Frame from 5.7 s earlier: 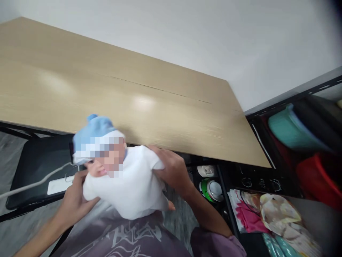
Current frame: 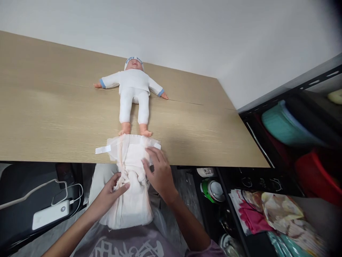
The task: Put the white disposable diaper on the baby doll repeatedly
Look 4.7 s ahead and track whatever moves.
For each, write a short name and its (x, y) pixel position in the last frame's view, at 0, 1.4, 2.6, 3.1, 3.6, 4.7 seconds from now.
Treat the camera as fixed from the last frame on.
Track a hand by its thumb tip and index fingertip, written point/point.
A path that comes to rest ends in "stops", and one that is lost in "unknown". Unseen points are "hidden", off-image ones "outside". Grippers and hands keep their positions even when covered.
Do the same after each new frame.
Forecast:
baby doll in white outfit: (134, 87) (134, 87) (136, 79) (136, 71) (137, 71) (132, 88)
white disposable diaper: (131, 182) (132, 164) (137, 165) (133, 123) (131, 114) (132, 114)
left hand: (130, 181)/(128, 176) (119, 166)/(120, 168) (149, 103)/(155, 95) (147, 79)/(150, 68) (146, 82)/(148, 70) (111, 119)/(124, 120)
right hand: (144, 159)/(144, 148) (122, 157)/(123, 141) (123, 139)/(123, 125) (123, 102)/(125, 95) (128, 101)/(128, 100) (152, 121)/(144, 119)

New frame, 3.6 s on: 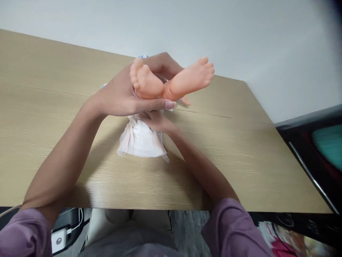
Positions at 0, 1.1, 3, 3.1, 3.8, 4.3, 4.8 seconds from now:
baby doll in white outfit: (158, 86) (144, 101) (141, 111) stops
white disposable diaper: (141, 133) (142, 134) (144, 115) (143, 115) (139, 121) stops
left hand: (175, 108)/(180, 86) (115, 141)/(132, 142) (132, 93)/(126, 97) (130, 89)/(127, 88) (167, 125)/(160, 110) (163, 121)/(160, 107) (160, 120)/(161, 100)
right hand: (137, 115)/(137, 112) (168, 143)/(157, 140) (163, 101)/(163, 103) (170, 103)/(169, 103) (166, 121)/(172, 121) (173, 116)/(176, 122) (157, 111)/(159, 112)

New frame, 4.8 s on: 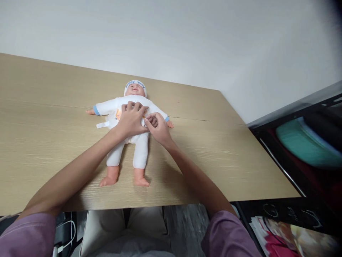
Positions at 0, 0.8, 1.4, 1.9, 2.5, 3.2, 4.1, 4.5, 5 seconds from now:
left hand: (148, 126)/(147, 109) (148, 128)/(147, 109) (116, 111)/(114, 110) (106, 125)/(99, 127) (124, 104)/(121, 117) (118, 108)/(114, 107) (128, 141)/(119, 144) (126, 140)/(124, 140) (127, 138)/(117, 134)
right hand: (144, 118)/(146, 119) (147, 127)/(140, 117) (124, 117)/(121, 113) (118, 119)/(118, 107) (118, 116)/(118, 102) (131, 110)/(122, 102) (135, 143)/(135, 142) (134, 147)/(134, 141) (136, 141)/(143, 136)

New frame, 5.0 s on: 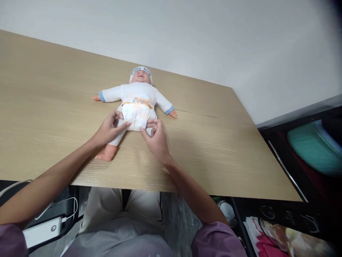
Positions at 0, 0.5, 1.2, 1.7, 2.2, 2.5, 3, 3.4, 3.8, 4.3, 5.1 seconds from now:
left hand: (131, 124)/(122, 120) (133, 125)/(129, 125) (132, 122)/(131, 121) (129, 120)/(127, 123) (127, 124)/(117, 109) (124, 121)/(120, 114) (128, 94)/(123, 94) (150, 106)/(149, 101) (151, 115)/(151, 105) (151, 116)/(150, 105) (119, 98)/(110, 90)
right hand: (140, 128)/(147, 124) (140, 128)/(143, 129) (141, 127)/(144, 129) (143, 128)/(145, 129) (147, 126)/(155, 115) (146, 128)/(152, 113) (146, 101)/(155, 109) (150, 101)/(154, 109) (155, 100)/(160, 109) (151, 105)/(150, 109) (160, 105)/(164, 97)

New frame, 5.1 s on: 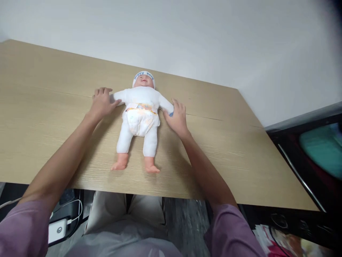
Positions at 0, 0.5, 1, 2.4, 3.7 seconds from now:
baby doll in white outfit: (142, 107) (154, 133) (141, 250) (128, 215) (124, 217)
white disposable diaper: (141, 119) (160, 147) outside (145, 222) (140, 228)
left hand: (123, 102)/(114, 95) (126, 139)/(109, 136) unknown
right hand: (164, 109)/(168, 101) (171, 119)/(171, 114) (174, 219)/(156, 211) (144, 194)/(143, 195) (135, 210)/(129, 197)

